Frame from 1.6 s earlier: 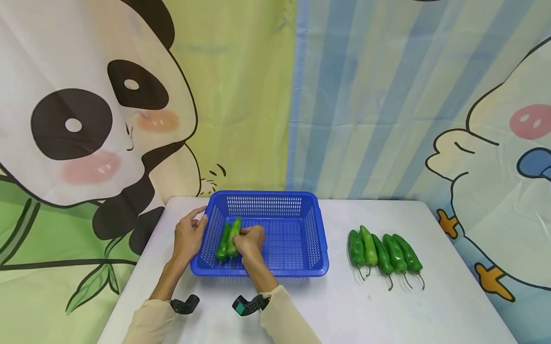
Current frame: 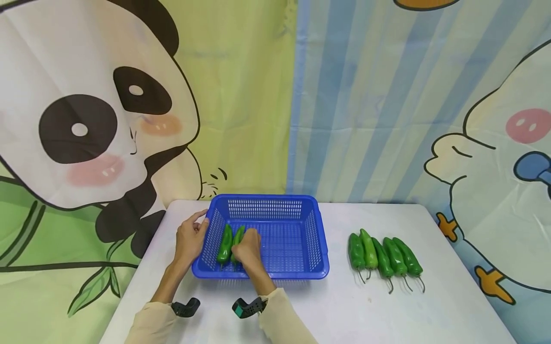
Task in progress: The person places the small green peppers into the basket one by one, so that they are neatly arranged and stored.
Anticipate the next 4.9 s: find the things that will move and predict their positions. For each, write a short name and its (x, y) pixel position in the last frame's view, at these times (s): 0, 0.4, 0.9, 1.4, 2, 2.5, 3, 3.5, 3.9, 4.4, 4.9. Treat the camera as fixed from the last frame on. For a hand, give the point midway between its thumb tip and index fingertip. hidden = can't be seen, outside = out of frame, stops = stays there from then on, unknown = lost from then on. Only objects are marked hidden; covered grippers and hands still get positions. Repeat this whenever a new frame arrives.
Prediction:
right hand: (237, 247) (235, 245) (249, 230) (275, 213) (304, 210) (329, 212) (348, 222) (352, 239) (353, 244) (352, 247) (348, 248)

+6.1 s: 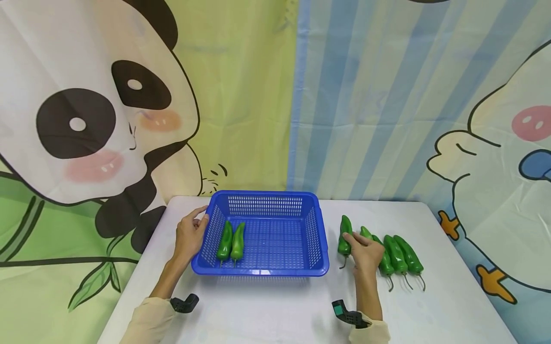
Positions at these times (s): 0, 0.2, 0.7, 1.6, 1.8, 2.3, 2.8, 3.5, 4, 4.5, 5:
dark green pepper: (344, 236) (346, 233) (344, 230) (334, 226) (331, 225) (320, 225) (311, 224) (299, 224) (292, 226) (283, 227) (278, 227)
right hand: (349, 234) (351, 232) (351, 229) (340, 224) (335, 224) (324, 224) (315, 224) (302, 223) (293, 224) (283, 225) (278, 226)

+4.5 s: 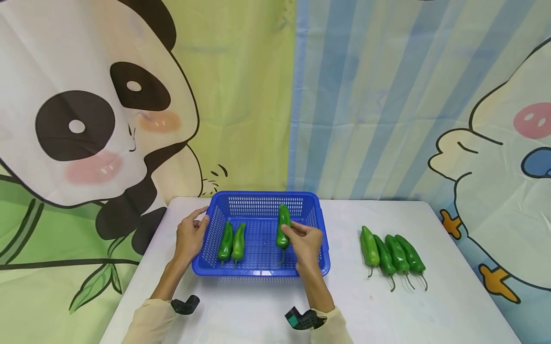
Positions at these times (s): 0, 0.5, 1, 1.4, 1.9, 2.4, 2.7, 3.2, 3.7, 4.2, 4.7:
dark green pepper: (283, 227) (278, 228) (272, 228) (265, 229) (258, 232) (253, 233) (251, 232) (250, 235) stops
right hand: (284, 225) (278, 227) (272, 227) (265, 228) (256, 231) (251, 232) (250, 230) (249, 236) (249, 234) (246, 236) (245, 239)

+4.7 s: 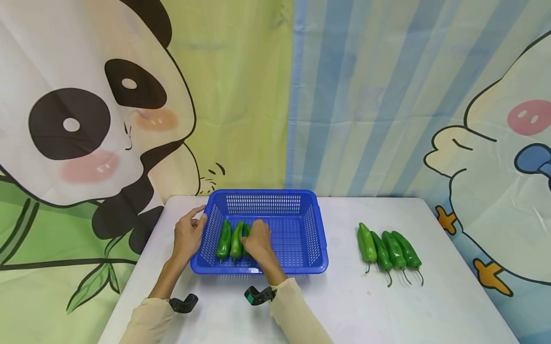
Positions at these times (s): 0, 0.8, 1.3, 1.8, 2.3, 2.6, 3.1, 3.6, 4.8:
right hand: (243, 238) (247, 238) (249, 238) (264, 228) (282, 215) (292, 213) (308, 212) (329, 212) (361, 234)

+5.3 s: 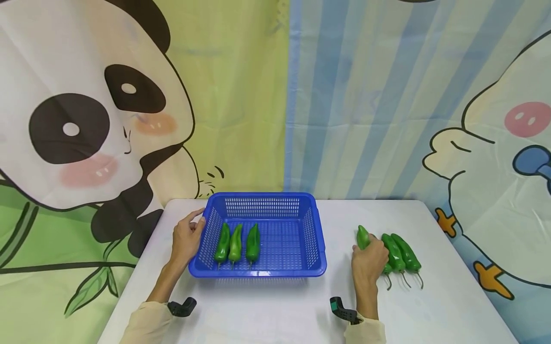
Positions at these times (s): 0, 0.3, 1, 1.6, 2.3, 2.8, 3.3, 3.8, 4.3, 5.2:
plump light green pepper: (363, 239) (362, 239) (358, 238) (358, 237) (353, 235) (349, 234) (345, 232) (342, 226) (337, 224) (325, 221)
right hand: (359, 243) (359, 245) (356, 245) (359, 241) (356, 235) (354, 233) (348, 229) (346, 225) (342, 222) (330, 221)

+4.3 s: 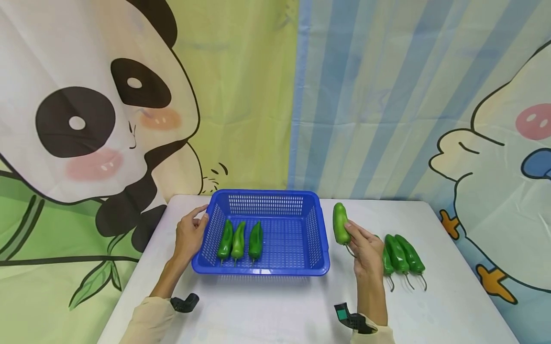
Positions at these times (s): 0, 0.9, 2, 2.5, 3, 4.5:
plump light green pepper: (341, 224) (329, 221) (319, 220) (311, 220) (303, 222) (280, 227)
right hand: (345, 222) (334, 221) (325, 220) (316, 220) (307, 223) (281, 226)

